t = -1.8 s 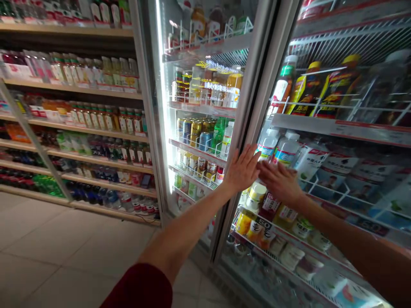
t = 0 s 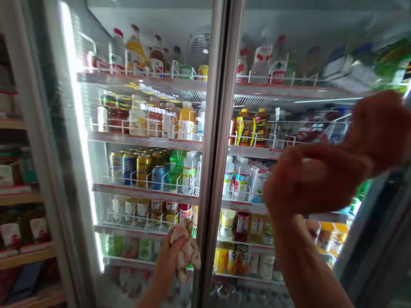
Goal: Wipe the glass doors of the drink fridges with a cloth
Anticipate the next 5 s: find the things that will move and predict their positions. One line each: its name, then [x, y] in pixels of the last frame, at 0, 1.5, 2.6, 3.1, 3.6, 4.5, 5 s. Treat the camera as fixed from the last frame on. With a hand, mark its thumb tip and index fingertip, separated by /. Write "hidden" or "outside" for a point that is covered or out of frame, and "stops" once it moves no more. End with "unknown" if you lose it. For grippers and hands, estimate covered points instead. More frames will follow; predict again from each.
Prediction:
crumpled beige cloth: [186, 248] hidden hidden outside hidden outside hidden

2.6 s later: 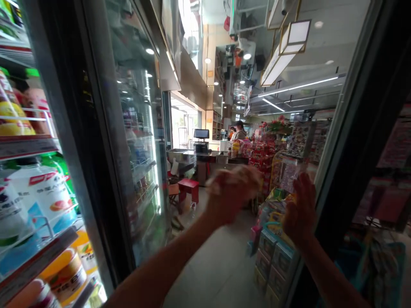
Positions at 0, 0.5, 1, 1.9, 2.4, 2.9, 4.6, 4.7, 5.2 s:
crumpled beige cloth: hidden [197, 141] [218, 179] [192, 123] [255, 100] [263, 73] [101, 176] [166, 181] [211, 202]
framed glass fridge door: [215, 188] [218, 184] [224, 187] [224, 179] [214, 179] [215, 184] hidden [228, 186] [226, 185]
right hand: [289, 202]/[296, 181] [273, 200]/[280, 179] [227, 190]/[224, 177] [214, 121]/[205, 106] [233, 118]/[236, 99] [234, 103]/[247, 78] unknown

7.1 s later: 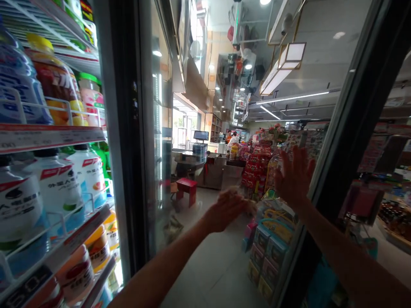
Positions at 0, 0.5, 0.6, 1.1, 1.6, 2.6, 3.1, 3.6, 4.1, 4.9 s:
crumpled beige cloth: [238, 200] [205, 199] [151, 187] [171, 189] [241, 183] [271, 80] [177, 69] [212, 97] [235, 130] [228, 135]
framed glass fridge door: [228, 184] [224, 184] [221, 183] [222, 185] [225, 178] [228, 170] [233, 168] [234, 167] [234, 174] [233, 174]
left hand: [221, 199]/[229, 188] [198, 207]/[205, 199] [177, 196]/[174, 186] [188, 207]/[189, 195] [233, 186]/[244, 177] [282, 106]/[293, 89] [211, 78]/[202, 63] [222, 113]/[226, 96] [226, 136]/[233, 121] [219, 143]/[228, 132]
right hand: [275, 169]/[283, 151] [264, 177]/[271, 160] [264, 179]/[270, 162] [266, 178]/[271, 162] [273, 178]/[276, 161] [303, 167]/[324, 149] [278, 120]/[292, 96] [279, 124]/[285, 105] [282, 124]/[285, 105] [280, 125]/[280, 109]

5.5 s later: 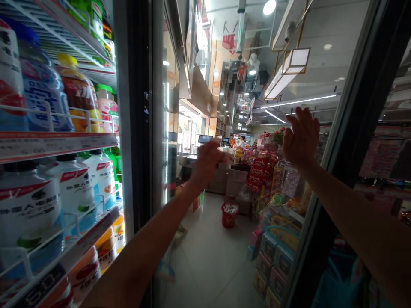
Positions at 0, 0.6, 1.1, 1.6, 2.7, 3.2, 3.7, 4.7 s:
crumpled beige cloth: [215, 154] [193, 162] [203, 176] [176, 202] [217, 199] [208, 172] [221, 165] [207, 129]
framed glass fridge door: [238, 181] [235, 181] [235, 185] [234, 189] [231, 188] [233, 182] [234, 181] [242, 180]
left hand: [211, 160]/[219, 153] [204, 176]/[205, 163] [215, 192]/[218, 180] [198, 215]/[197, 203] [210, 208]/[215, 197] [209, 182]/[213, 172] [224, 175]/[230, 165] [221, 143]/[221, 128]
right hand: [287, 131]/[286, 116] [279, 149]/[281, 130] [275, 175]/[274, 158] [266, 193]/[265, 177] [264, 196]/[261, 182] [264, 193]/[261, 180] [263, 190]/[264, 176] [267, 182]/[275, 167]

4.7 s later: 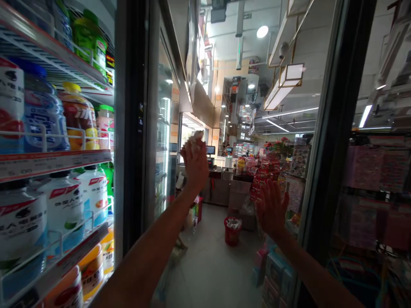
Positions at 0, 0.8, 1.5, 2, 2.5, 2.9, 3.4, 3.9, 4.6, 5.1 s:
crumpled beige cloth: [194, 145] [181, 174] [256, 199] [258, 210] [237, 196] [267, 174] [291, 181] [311, 158] [320, 134] [305, 175]
framed glass fridge door: [231, 197] [232, 196] [234, 202] [247, 205] [243, 203] [239, 196] [304, 196] outside [400, 193] [363, 191]
left hand: [208, 158]/[208, 144] [196, 185]/[195, 172] [253, 210]/[262, 205] [257, 222]/[267, 215] [232, 205]/[240, 196] [253, 187]/[263, 173] [288, 191]/[302, 177] [306, 170]/[320, 156] [314, 145]/[316, 130] unknown
right hand: [258, 199]/[264, 183] [258, 184]/[263, 165] [274, 184]/[277, 166] [276, 184]/[279, 167] [276, 184]/[280, 168] [277, 193]/[275, 178] [335, 197]/[352, 174] outside [385, 195]/outside [363, 195]/[380, 169]

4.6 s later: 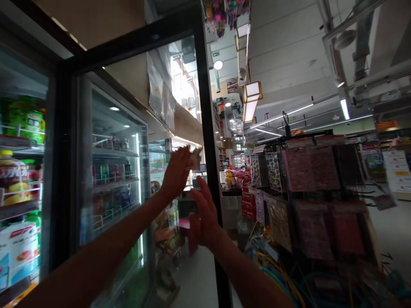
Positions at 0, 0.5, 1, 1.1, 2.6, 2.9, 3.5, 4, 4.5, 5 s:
crumpled beige cloth: [191, 158] [190, 197] [189, 236] [189, 242] hidden [111, 200] [110, 206] [110, 211] [115, 225] [128, 231]
framed glass fridge door: [148, 222] [148, 221] [140, 227] [136, 233] [124, 227] [130, 222] [151, 217] [133, 213] [137, 214] [140, 215]
right hand: [190, 217]/[192, 191] [189, 217]/[188, 193] [187, 219]/[182, 199] [187, 221]/[181, 201] [180, 216]/[171, 199] [179, 217]/[174, 199] [174, 216]/[177, 195] [178, 216]/[170, 198] [183, 212]/[175, 196] [184, 212]/[175, 196]

